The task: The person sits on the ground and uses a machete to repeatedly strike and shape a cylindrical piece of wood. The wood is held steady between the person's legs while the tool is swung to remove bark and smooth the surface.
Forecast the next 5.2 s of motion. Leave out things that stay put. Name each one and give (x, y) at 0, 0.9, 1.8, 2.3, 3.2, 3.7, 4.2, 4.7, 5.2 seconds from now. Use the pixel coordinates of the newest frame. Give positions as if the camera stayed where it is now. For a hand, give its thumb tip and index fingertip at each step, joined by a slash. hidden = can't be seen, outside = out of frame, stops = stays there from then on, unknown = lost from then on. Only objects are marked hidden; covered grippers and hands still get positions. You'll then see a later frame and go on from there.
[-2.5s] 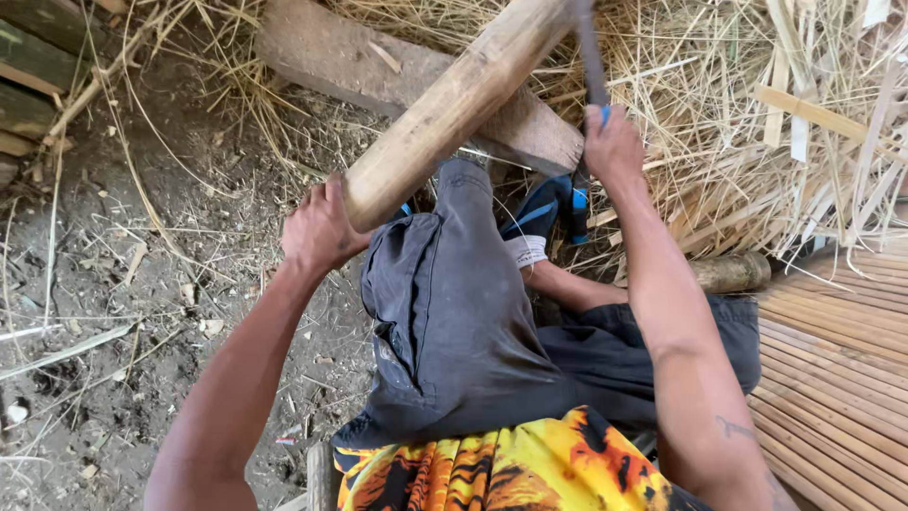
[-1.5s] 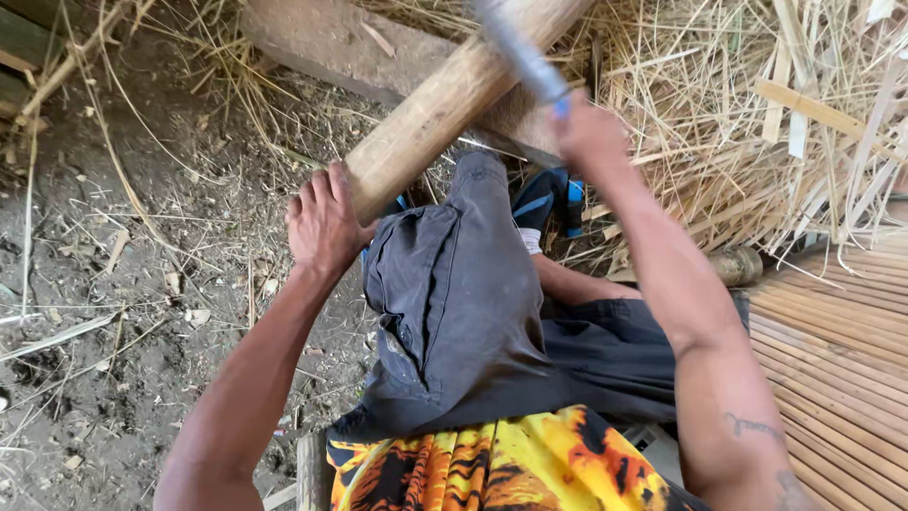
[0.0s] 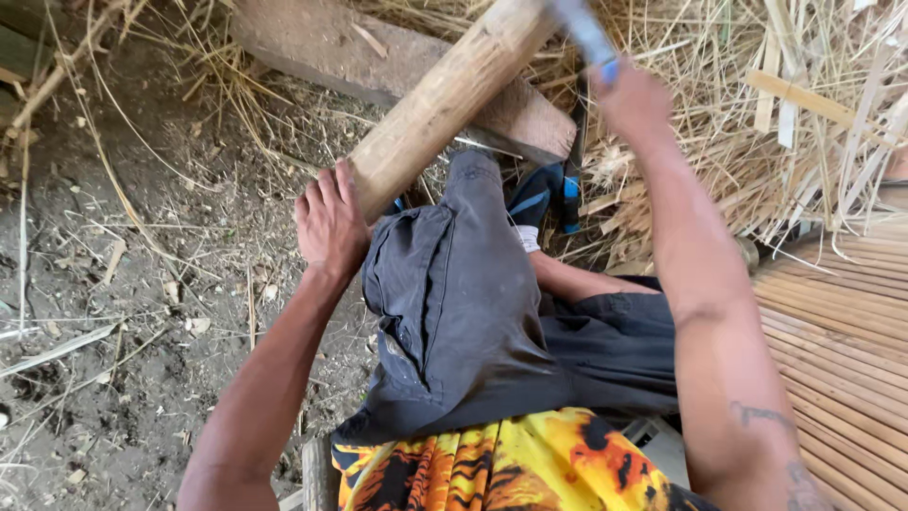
thick bamboo pole: (447, 99) (434, 33) (361, 138) (350, 149) (343, 173) (348, 173) (352, 162) (340, 178) (324, 172)
machete with blue handle: (587, 34) (558, 127) (555, 124) (400, 72) (384, 132) (549, 14) outside (557, 27) (442, 110)
left hand: (358, 212)/(336, 157) (415, 123)/(365, 40) (319, 253)/(267, 158) (338, 229)/(291, 147) (330, 248)/(283, 175) (323, 250)/(280, 172) (329, 251)/(283, 176) (326, 245)/(291, 179) (311, 239)/(276, 166)
right hand: (592, 71)/(610, 84) (551, 173)/(531, 191) (534, 183)/(551, 174) (463, 126)/(482, 114) (482, 127)/(482, 114) (528, 76)/(547, 65) (632, 21)/(657, 16) (577, 99)/(597, 91) (507, 136)/(522, 142)

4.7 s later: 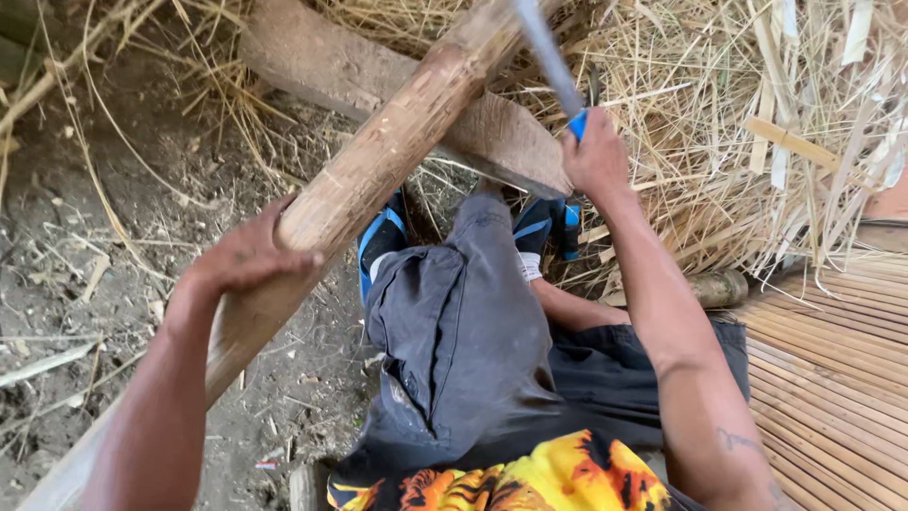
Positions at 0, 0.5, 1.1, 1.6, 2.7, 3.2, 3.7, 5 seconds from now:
thick bamboo pole: (340, 199) (325, 193) (329, 195) (335, 189) (347, 194) (354, 193) stops
machete with blue handle: (553, 64) (442, 136) (512, 64) (461, 83) (543, 70) (485, 88) (526, 75) (501, 83)
left hand: (325, 265)/(290, 199) (309, 260)/(276, 186) (320, 258)/(281, 185) (324, 263)/(281, 181) (341, 269)/(295, 186) (353, 269)/(304, 192) (352, 274)/(307, 197) (341, 256)/(303, 201)
right hand: (571, 131)/(589, 124) (505, 164)/(518, 170) (539, 122)/(562, 128) (510, 138)/(525, 144) (552, 122)/(568, 131) (524, 154)/(541, 147) (553, 129)/(573, 139) (533, 154)/(548, 155)

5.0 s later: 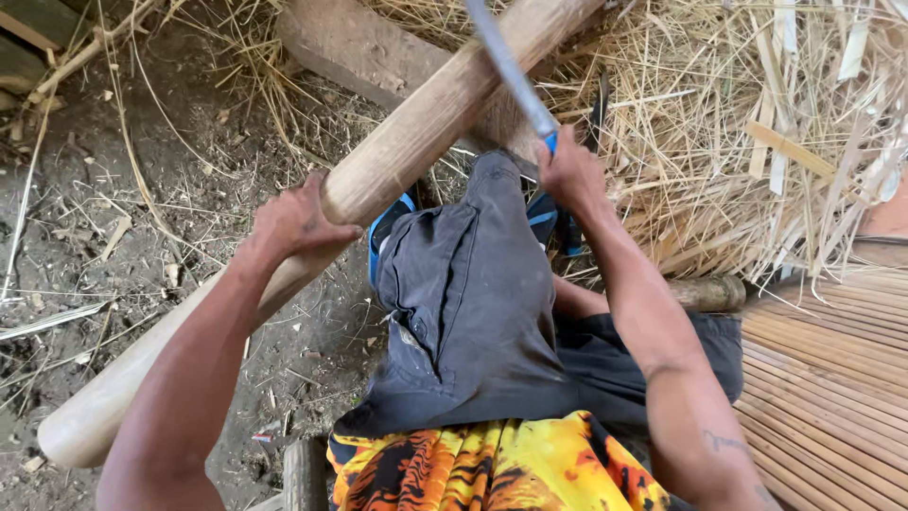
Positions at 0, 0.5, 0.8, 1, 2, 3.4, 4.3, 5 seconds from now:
thick bamboo pole: (372, 177) (371, 178) (367, 184) (368, 179) (376, 185) (391, 183) (363, 173) (368, 169)
machete with blue handle: (518, 78) (516, 83) (550, 64) (473, 112) (622, 61) (571, 74) (492, 115) (489, 131)
left hand: (354, 234)/(319, 180) (353, 238)/(318, 179) (350, 240)/(312, 181) (350, 238)/(313, 178) (371, 251)/(324, 185) (379, 258)/(331, 187) (341, 236)/(310, 167) (347, 242)/(314, 178)
right hand: (544, 148)/(558, 151) (555, 138)/(579, 140) (555, 113)/(572, 123) (524, 157)/(548, 152) (603, 104)/(610, 120) (587, 121)/(612, 130) (534, 172)/(548, 172) (540, 163)/(558, 160)

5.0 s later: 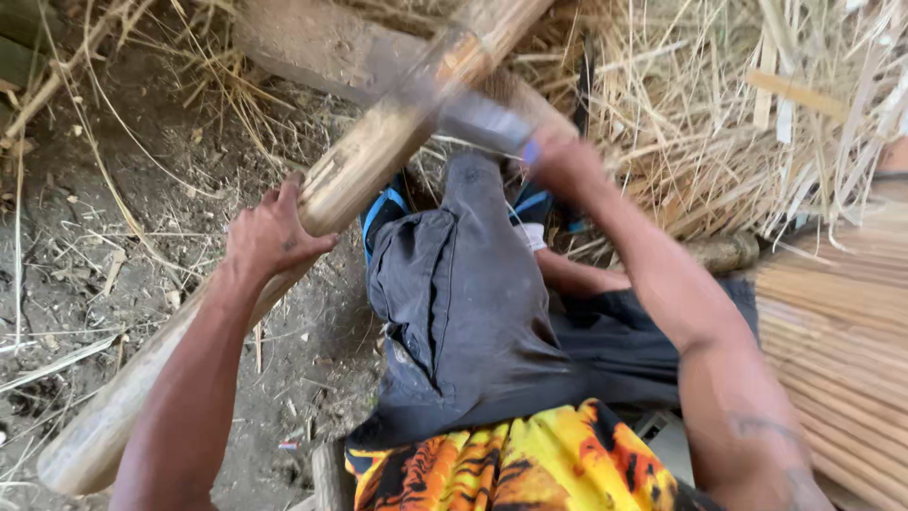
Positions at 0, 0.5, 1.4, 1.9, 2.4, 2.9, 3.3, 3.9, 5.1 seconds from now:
thick bamboo pole: (348, 173) (357, 177) (358, 181) (364, 195) (343, 179) (340, 187) (343, 180) (352, 184) (331, 176)
machete with blue handle: (468, 116) (596, 46) (507, 76) (611, 65) (415, 162) (416, 159) (449, 133) (555, 47) (416, 159)
left hand: (336, 250)/(296, 189) (345, 247)/(303, 183) (351, 250)/(304, 177) (347, 256)/(312, 202) (325, 239)/(295, 184) (339, 249)/(294, 177) (339, 255)/(291, 179) (344, 256)/(294, 180) (322, 234)/(282, 156)
right hand: (525, 143)/(545, 138) (605, 87)/(607, 101) (545, 136)/(567, 135) (624, 112)/(631, 136) (493, 192)/(515, 185) (499, 168)/(515, 157) (519, 169)/(542, 162) (574, 96)/(590, 113) (513, 155)/(528, 151)

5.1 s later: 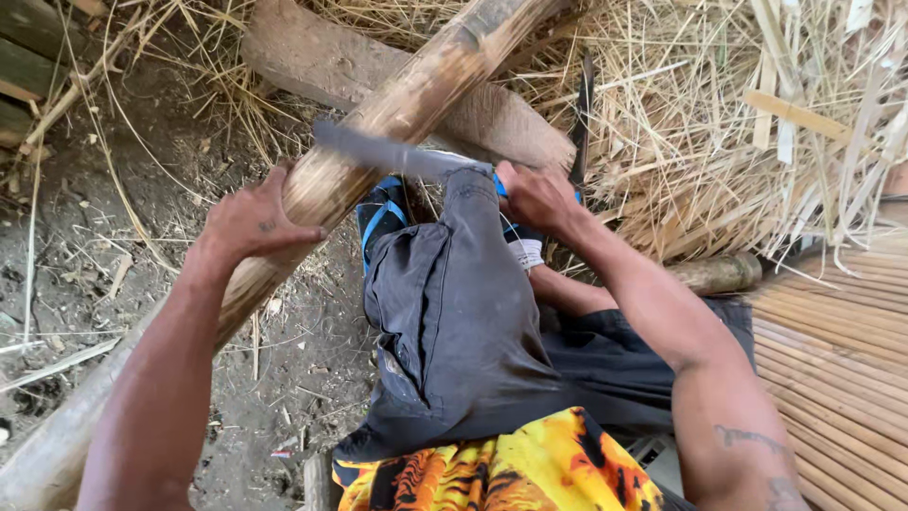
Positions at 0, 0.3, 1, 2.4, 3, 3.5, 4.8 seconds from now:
thick bamboo pole: (333, 177) (338, 175) (338, 178) (362, 167) (367, 153) (317, 154) (308, 200)
machete with blue handle: (418, 160) (488, 79) (504, 74) (484, 80) (559, 62) (548, 119) (515, 39)
left hand: (324, 235)/(286, 157) (323, 232)/(286, 161) (341, 240)/(292, 158) (369, 228)/(317, 147) (379, 201)/(329, 126) (435, 99)/(395, 12) (315, 262)/(266, 213)
right hand: (516, 158)/(532, 154) (524, 132)/(544, 133) (536, 122)/(549, 130) (537, 125)/(564, 122) (569, 124)/(579, 137) (549, 175)/(544, 194) (538, 128)/(560, 111)

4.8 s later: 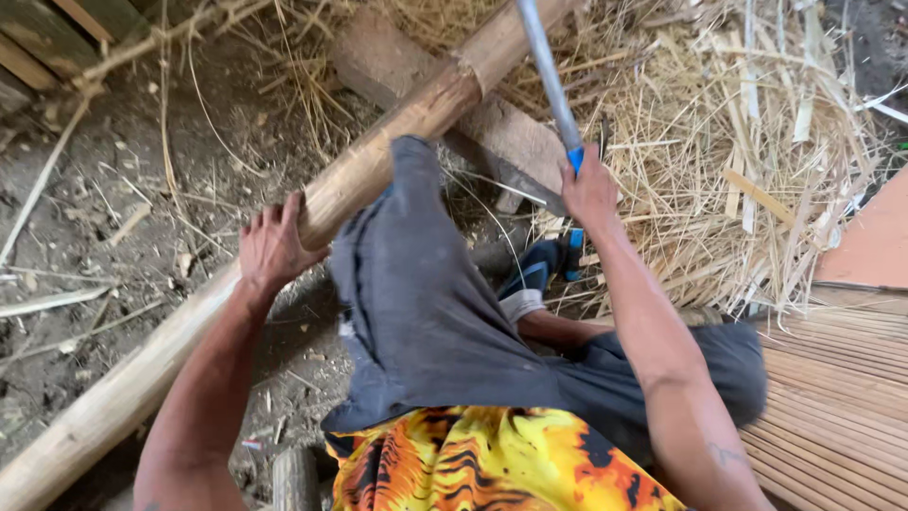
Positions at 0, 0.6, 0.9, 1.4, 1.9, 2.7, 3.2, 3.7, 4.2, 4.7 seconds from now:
thick bamboo pole: (340, 192) (341, 184) (347, 184) (347, 182) (343, 176) (341, 174) (350, 174) (354, 170) (353, 167) (350, 186)
machete with blue handle: (553, 88) (448, 69) (469, 63) (414, 126) (435, 98) (475, 53) (681, 9) (626, 28) (624, 34) (518, 70)
left hand: (334, 251)/(297, 196) (339, 219)/(299, 184) (353, 224)/(301, 171) (358, 218)/(304, 165) (354, 215)/(303, 170) (358, 221)/(307, 168) (357, 220)/(305, 167) (358, 219)/(302, 165) (361, 222)/(308, 167) (352, 233)/(311, 178)
right hand: (560, 166)/(581, 155) (472, 121)/(495, 123) (480, 110)/(507, 107) (469, 164)/(491, 154) (487, 148)/(510, 141) (502, 99)/(523, 96) (664, 24)/(664, 58) (620, 61)/(638, 73) (615, 66)/(632, 77) (533, 129)/(553, 130)

